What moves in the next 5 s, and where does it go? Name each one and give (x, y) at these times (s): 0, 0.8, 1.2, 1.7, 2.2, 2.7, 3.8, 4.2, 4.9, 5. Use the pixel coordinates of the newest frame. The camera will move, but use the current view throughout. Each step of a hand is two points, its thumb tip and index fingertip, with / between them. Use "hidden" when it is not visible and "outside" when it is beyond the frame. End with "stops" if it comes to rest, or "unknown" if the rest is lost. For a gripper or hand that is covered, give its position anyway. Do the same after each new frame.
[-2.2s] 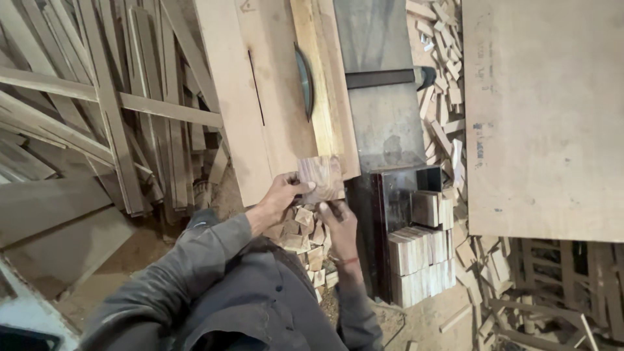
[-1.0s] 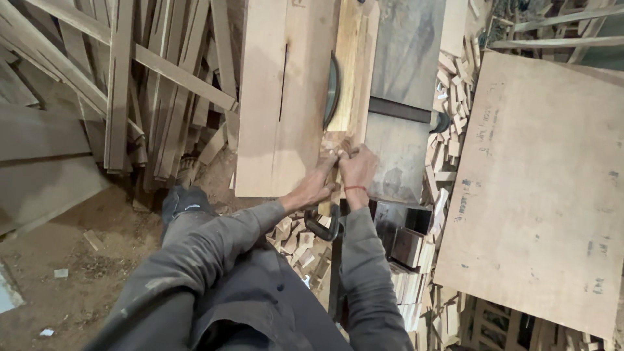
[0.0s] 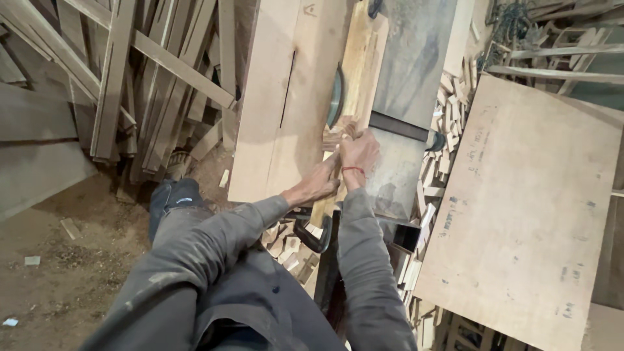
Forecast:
dark-grained square wood block: (340, 135) (351, 118) (362, 139) (313, 139) (284, 259) hidden hidden hidden hidden hidden
square wood block with pale edge: hidden hidden hidden hidden hidden hidden (372, 255) (314, 260) (299, 241) (299, 238)
left hand: (337, 179)/(343, 142) (341, 167)/(348, 127) (327, 174)/(334, 149) (291, 178)/(301, 137) (281, 248)/(277, 246) (249, 241)/(254, 233) (257, 239)/(261, 228) (309, 247)/(311, 247) (294, 223)/(290, 230) (289, 215)/(288, 227)
right hand: (347, 136)/(355, 137) (350, 122)/(360, 122) (365, 144)/(375, 147) (311, 239)/(318, 229) (293, 281)/(297, 267) (291, 323)/(305, 322) (375, 273)/(373, 265) (327, 275)/(333, 272) (320, 259)/(318, 248) (321, 258)/(316, 248)

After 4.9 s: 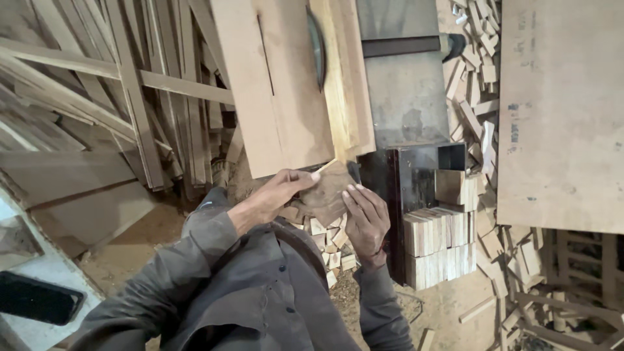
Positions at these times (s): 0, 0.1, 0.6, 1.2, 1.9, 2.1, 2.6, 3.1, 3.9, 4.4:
square wood block with pale edge: (328, 192) (327, 190) (326, 172) (324, 185) (323, 178) (326, 163) (341, 114) (341, 109) (337, 85) (337, 74)
left hand: (317, 178)/(318, 187) (311, 173)/(315, 184) (308, 167)/(315, 167) (295, 178)/(297, 154) (302, 170)/(304, 153) (294, 163)/(295, 144) (340, 144)/(343, 115) (345, 147)/(342, 117) (340, 120)/(339, 85) (350, 119)/(342, 84)
right hand: (352, 202)/(345, 192) (354, 201)/(343, 192) (351, 187)/(346, 168) (339, 188)/(346, 192) (335, 184)/(331, 174) (340, 166)/(344, 160) (350, 117)/(359, 118) (348, 116)/(359, 117) (344, 88)/(354, 89) (343, 76)/(354, 75)

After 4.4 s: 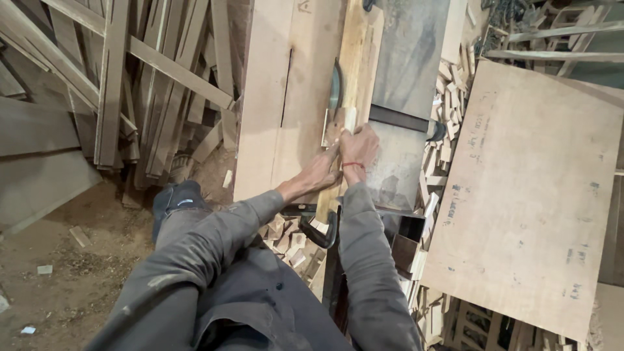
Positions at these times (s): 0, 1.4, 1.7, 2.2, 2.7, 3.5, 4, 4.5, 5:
square wood block with pale edge: (342, 125) (347, 109) (350, 99) (380, 119) (299, 200) (300, 132) (317, 207) (337, 171) (335, 160)
thin brown wood strip: (326, 128) (329, 109) (329, 109) (329, 109) (329, 109) (310, 164) hidden hidden hidden
left hand: (342, 170)/(344, 135) (343, 160)/(351, 129) (317, 183)/(327, 163) (286, 164)/(291, 147) (296, 198)/(300, 181) (297, 133)/(294, 112) (307, 204)/(311, 200) (317, 189)/(330, 173) (324, 189)/(331, 163)
right hand: (346, 128)/(355, 130) (349, 113)/(358, 118) (350, 101)/(359, 107) (390, 128)/(392, 128) (316, 204)/(317, 196) (312, 237)/(315, 225) (320, 228)/(324, 221) (342, 170)/(348, 171) (341, 168)/(346, 171)

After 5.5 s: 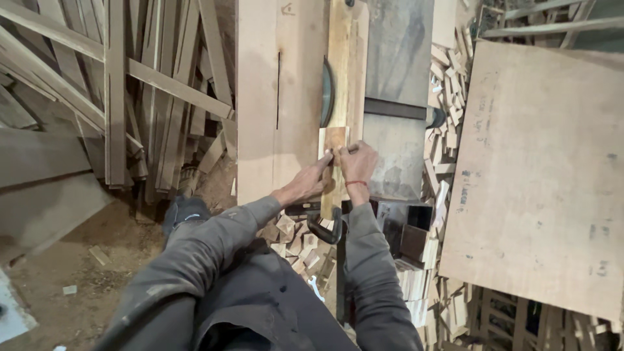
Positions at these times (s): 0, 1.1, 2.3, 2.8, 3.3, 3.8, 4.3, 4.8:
square wood block with pale edge: (335, 141) (338, 120) (346, 97) (354, 86) (302, 211) (303, 106) (300, 138) (318, 200)
pale wood strip: hidden (323, 125) (318, 107) (318, 107) (318, 107) (318, 107) (320, 114) (310, 214)
left hand: (329, 176)/(333, 149) (340, 172)/(338, 138) (348, 153)/(347, 116) (317, 194)/(324, 172) (292, 220)/(288, 209) (300, 104)/(293, 104) (288, 152)/(289, 141) (303, 196)/(302, 192)
right hand: (341, 146)/(348, 150) (346, 122)/(352, 124) (347, 99)/(353, 102) (359, 81)/(369, 85) (310, 214)/(307, 208) (321, 228)/(328, 215) (322, 221)/(329, 209) (338, 216)/(346, 205)

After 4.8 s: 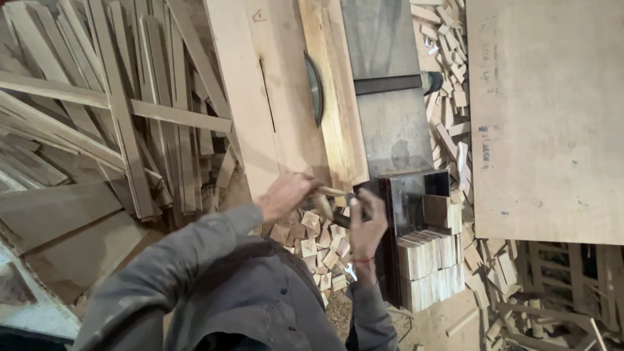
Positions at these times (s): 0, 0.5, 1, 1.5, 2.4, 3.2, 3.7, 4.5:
square wood block with pale edge: (330, 191) (336, 164) (337, 140) (336, 130) (334, 113) (334, 108) (335, 102) (330, 188)
left hand: (315, 190)/(314, 186) (312, 170)/(313, 157) (339, 169)/(336, 142) (344, 164)/(336, 134) (343, 146)/(336, 115) (348, 147)/(337, 110) (351, 139)/(342, 106) (318, 197)/(320, 179)
right hand: (351, 201)/(357, 189) (345, 168)/(352, 160) (342, 144)/(352, 144) (342, 134)/(351, 133) (340, 115)/(349, 113) (340, 107)/(350, 107) (338, 101)/(348, 99) (344, 192)/(346, 180)

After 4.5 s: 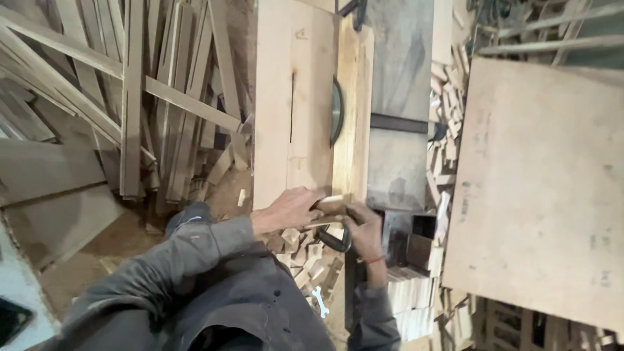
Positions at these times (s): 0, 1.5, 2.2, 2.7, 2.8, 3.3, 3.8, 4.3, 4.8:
square wood block with pale edge: (330, 208) (343, 168) (342, 161) (344, 145) (344, 143) (346, 140) (347, 135) (349, 126) (364, 143)
left hand: (317, 214)/(323, 197) (336, 200)/(338, 168) (343, 199)/(339, 167) (347, 182)/(344, 149) (347, 179)/(343, 145) (351, 183)/(349, 149) (354, 177)/(347, 141) (361, 167)/(355, 134) (328, 193)/(332, 172)
right hand: (342, 214)/(345, 203) (350, 170)/(355, 169) (349, 166)/(357, 168) (352, 151)/(358, 154) (352, 149)/(358, 151) (354, 142)/(361, 143) (355, 137)/(361, 138) (355, 129)/(362, 129) (368, 146)/(382, 148)

